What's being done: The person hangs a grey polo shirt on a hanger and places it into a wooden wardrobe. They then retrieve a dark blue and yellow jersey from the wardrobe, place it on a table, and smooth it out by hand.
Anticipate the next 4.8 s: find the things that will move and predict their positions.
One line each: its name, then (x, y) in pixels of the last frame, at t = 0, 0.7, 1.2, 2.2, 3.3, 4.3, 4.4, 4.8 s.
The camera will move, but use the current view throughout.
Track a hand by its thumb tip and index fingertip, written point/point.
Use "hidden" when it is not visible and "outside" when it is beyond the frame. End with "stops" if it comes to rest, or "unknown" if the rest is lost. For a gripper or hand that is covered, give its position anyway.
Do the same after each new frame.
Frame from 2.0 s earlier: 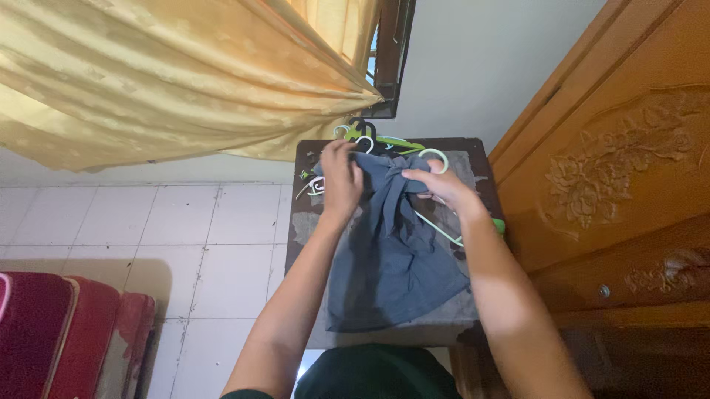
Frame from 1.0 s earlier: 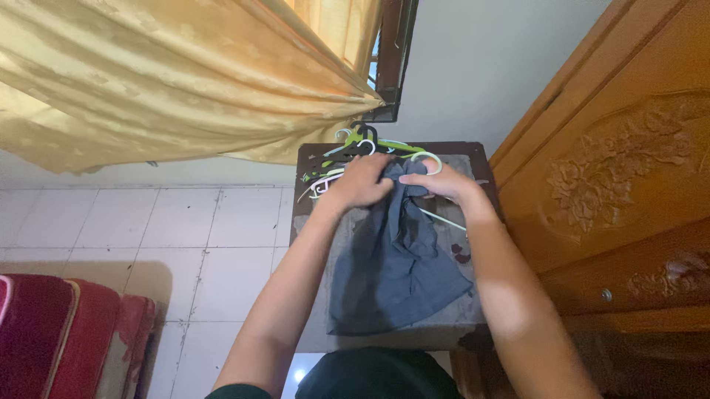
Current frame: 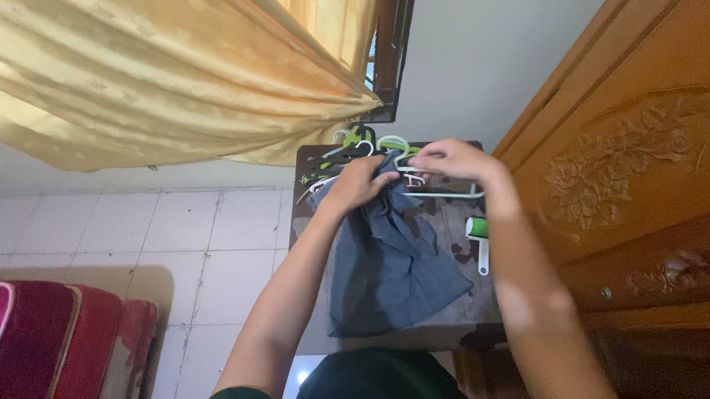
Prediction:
pale green plastic hanger: (397, 174) (391, 169) (369, 152) (364, 157) (355, 162) (364, 172) stops
left hand: (396, 178)/(388, 169) (401, 165)/(376, 167) (367, 153)/(349, 159) (382, 150)/(358, 145) (383, 154)/(350, 150) (375, 157)/(374, 150) (375, 158)/(371, 154) (368, 160)/(369, 151)
right hand: (415, 159)/(414, 167) (393, 194)/(386, 190) (432, 168)/(416, 154) (433, 163)/(428, 160) (439, 165)/(432, 164) (393, 157)/(400, 160) (387, 171)/(397, 174) (385, 173)/(390, 180)

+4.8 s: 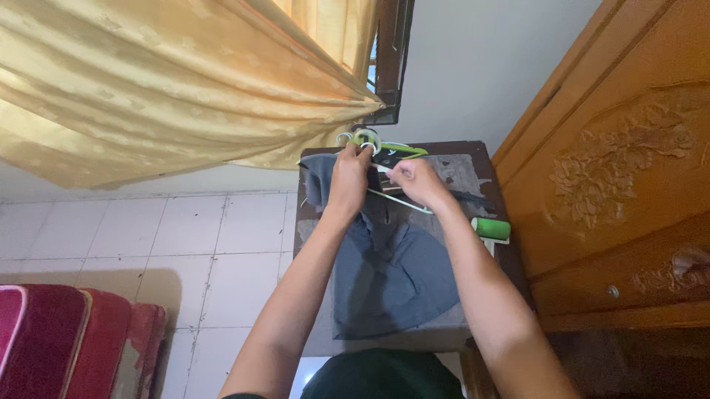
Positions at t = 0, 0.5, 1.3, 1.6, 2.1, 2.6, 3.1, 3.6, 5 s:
grey polo shirt: (384, 253) (383, 246) (386, 240) (385, 242) (382, 248) (382, 246) (373, 243) (384, 241) (391, 251)
pale green plastic hanger: (366, 174) (365, 163) (380, 152) (384, 163) (367, 175) (360, 164) (360, 158) (360, 155) (369, 183)
left hand: (369, 161)/(370, 152) (380, 183)/(379, 172) (317, 155)/(313, 160) (300, 152)/(297, 156) (363, 178)/(359, 161) (375, 148)/(361, 148) (379, 150)/(353, 143) (374, 147)/(351, 147) (392, 210)/(380, 199)
right hand: (387, 174)/(391, 181) (390, 167)/(390, 171) (408, 154)/(409, 161) (412, 162)/(417, 167) (393, 170)/(399, 175) (396, 157)/(412, 138) (391, 194)/(389, 182) (443, 170)/(419, 163) (425, 193)/(421, 188)

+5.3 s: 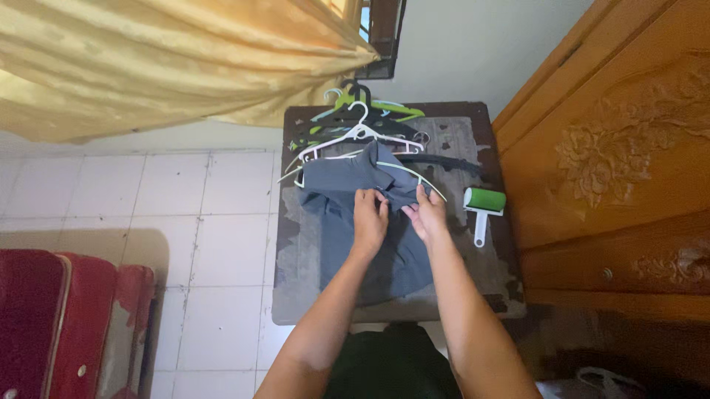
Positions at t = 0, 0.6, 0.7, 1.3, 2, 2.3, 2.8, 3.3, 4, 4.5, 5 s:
pale green plastic hanger: (364, 170) (363, 179) (362, 177) (365, 184) (359, 188) (356, 193) (348, 191) (345, 186) (340, 194) stops
left hand: (384, 201)/(380, 197) (381, 202)/(375, 201) (383, 201)/(376, 202) (386, 210)/(384, 208) (395, 186)/(399, 172) (398, 183)/(401, 177) (397, 184)/(407, 172) (396, 183)/(399, 176) (394, 191)/(397, 183) (392, 192)/(398, 185) (400, 193)/(406, 190)
right hand: (419, 187)/(415, 184) (413, 189)/(411, 184) (414, 188)/(413, 183) (413, 191)/(415, 185) (411, 188)/(407, 181) (414, 188)/(408, 182) (433, 187)/(426, 185) (430, 185)/(423, 189) (426, 188)/(424, 196) (426, 180)/(428, 187) (432, 179)/(434, 181)

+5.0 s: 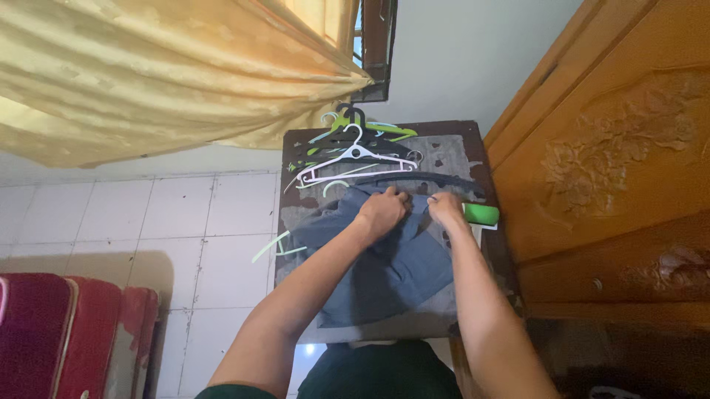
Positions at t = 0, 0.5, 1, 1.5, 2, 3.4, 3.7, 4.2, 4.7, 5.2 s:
pale green plastic hanger: (338, 216) (342, 217) (338, 216) (339, 221) (342, 227) (339, 224) (341, 226) (339, 229) (347, 220) (352, 205)
left hand: (394, 213)/(400, 210) (401, 211)/(415, 206) (396, 217)/(401, 217) (391, 221)/(403, 216) (399, 219)/(411, 210) (392, 206)/(395, 204) (386, 213)/(392, 212) (390, 210)/(392, 209) (396, 206)/(397, 201) (402, 188)/(409, 174)
right hand: (427, 199)/(430, 201) (429, 196)/(432, 198) (425, 200)/(428, 202) (424, 200)/(427, 204) (423, 194)/(427, 197) (421, 204)/(418, 201) (416, 204)/(416, 203) (420, 202)/(420, 201) (429, 185)/(429, 184) (414, 198)/(418, 181)

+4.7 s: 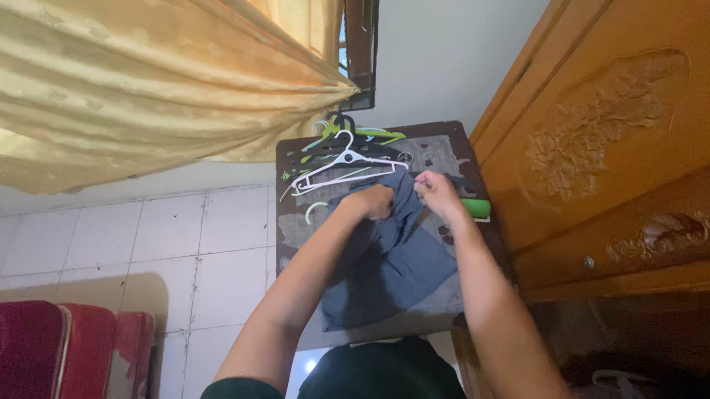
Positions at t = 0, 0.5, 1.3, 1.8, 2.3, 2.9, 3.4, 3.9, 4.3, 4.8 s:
grey polo shirt: (384, 253) (380, 253) (387, 241) (392, 239) (390, 240) (391, 242) stops
pale green plastic hanger: (338, 227) (341, 211) (377, 186) (413, 173) (421, 175) (422, 182) (424, 187) (427, 185) stops
left hand: (385, 209)/(385, 204) (388, 191)/(395, 177) (369, 185)/(373, 177) (349, 182)/(342, 171) (348, 186)/(345, 187) (338, 171)/(333, 175) (343, 201)/(333, 197) (328, 169)/(321, 174) (332, 168)/(328, 168) (340, 180)/(333, 179)
right hand: (415, 187)/(415, 186) (401, 200)/(404, 183) (415, 185)/(421, 168) (411, 166)/(425, 170) (411, 164)/(433, 169) (415, 177)/(444, 178) (421, 180)/(447, 179) (419, 175)/(426, 163) (424, 170)/(443, 168) (427, 172)/(445, 175)

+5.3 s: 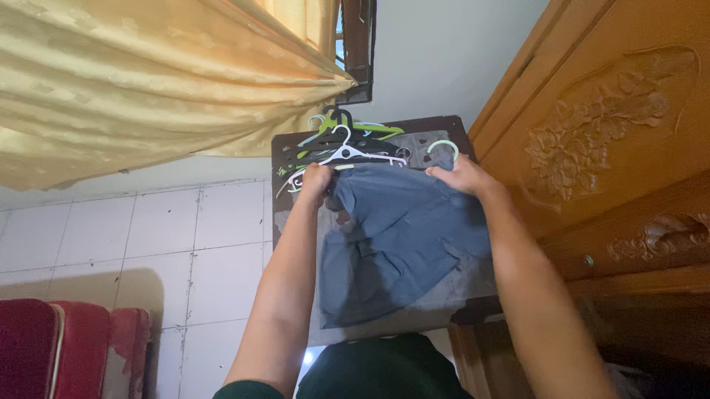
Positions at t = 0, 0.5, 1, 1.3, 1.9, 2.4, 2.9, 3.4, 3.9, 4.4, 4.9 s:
grey polo shirt: (397, 236) (396, 236) (392, 237) (391, 230) (387, 231) (389, 222) (394, 217) (406, 199) (439, 179) (447, 164) (440, 154)
pale green plastic hanger: (433, 180) (434, 179) (422, 184) (417, 173) (389, 171) (385, 156) (379, 147) (399, 111) (419, 68) (418, 63) (421, 51)
left hand: (331, 171)/(332, 170) (330, 169)/(334, 170) (343, 164)/(343, 167) (371, 177)/(353, 160) (370, 167)/(363, 162) (363, 149)/(357, 151) (395, 139)/(377, 136) (414, 100)/(398, 95) (440, 53)/(421, 48) (436, 51)/(417, 47) (438, 37)/(418, 43)
right hand: (429, 172)/(436, 160) (431, 168)/(435, 158) (421, 174)/(438, 169) (411, 162)/(419, 153) (420, 161)/(428, 151) (440, 159)/(440, 137) (455, 132)/(450, 121) (499, 111)/(499, 104) (541, 102)/(565, 67) (596, 87)/(587, 78) (566, 94)/(568, 89)

